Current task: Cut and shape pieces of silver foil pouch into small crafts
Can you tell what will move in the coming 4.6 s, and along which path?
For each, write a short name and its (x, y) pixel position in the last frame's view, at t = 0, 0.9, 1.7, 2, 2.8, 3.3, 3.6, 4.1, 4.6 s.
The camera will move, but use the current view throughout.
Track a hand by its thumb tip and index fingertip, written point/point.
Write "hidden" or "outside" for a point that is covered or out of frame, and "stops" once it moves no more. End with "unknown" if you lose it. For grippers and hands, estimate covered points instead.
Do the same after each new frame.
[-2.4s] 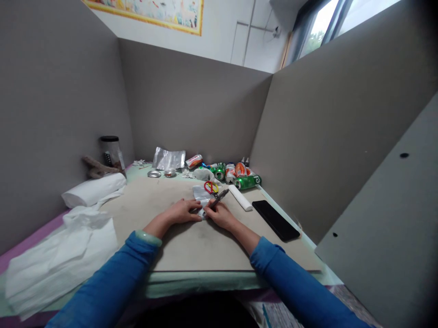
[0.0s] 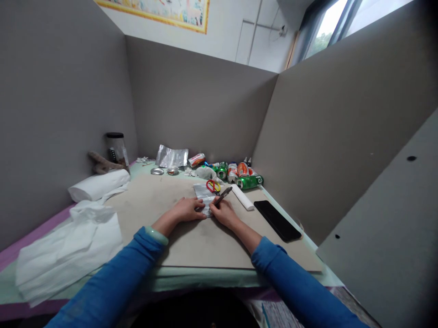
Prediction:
dark pen: (222, 197) (223, 197) (225, 195) (226, 195) (228, 194) stops
right hand: (212, 204)/(212, 208) (214, 204)/(213, 208) (216, 202)/(215, 205) (217, 201)/(216, 204) (218, 201)/(218, 204) stops

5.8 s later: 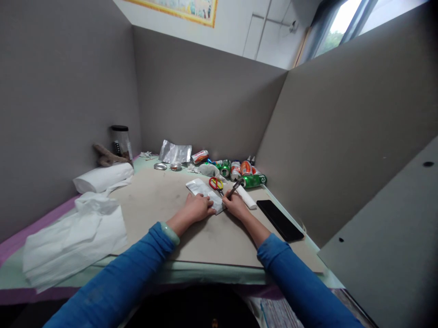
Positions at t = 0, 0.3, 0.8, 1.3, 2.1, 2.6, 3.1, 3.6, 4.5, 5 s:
silver foil sheet: (206, 193) (206, 193) (207, 194) (205, 192) (215, 194) (222, 196) (226, 197) (228, 201) stops
dark pen: (233, 190) (233, 189) (239, 190) (232, 195) (224, 200) (225, 197) (217, 185) (220, 188) stops
left hand: (215, 211)/(211, 209) (215, 211)/(211, 209) (214, 212)/(210, 210) (209, 204)/(208, 206) (197, 203)/(200, 204) (202, 205)/(200, 201) (201, 208)/(204, 201) stops
right hand: (224, 198)/(224, 200) (225, 198)/(224, 200) (228, 191)/(229, 196) (218, 199)/(217, 201) (212, 201)/(211, 200) (210, 200)/(209, 202) (209, 194)/(208, 201) (208, 195)/(208, 203) stops

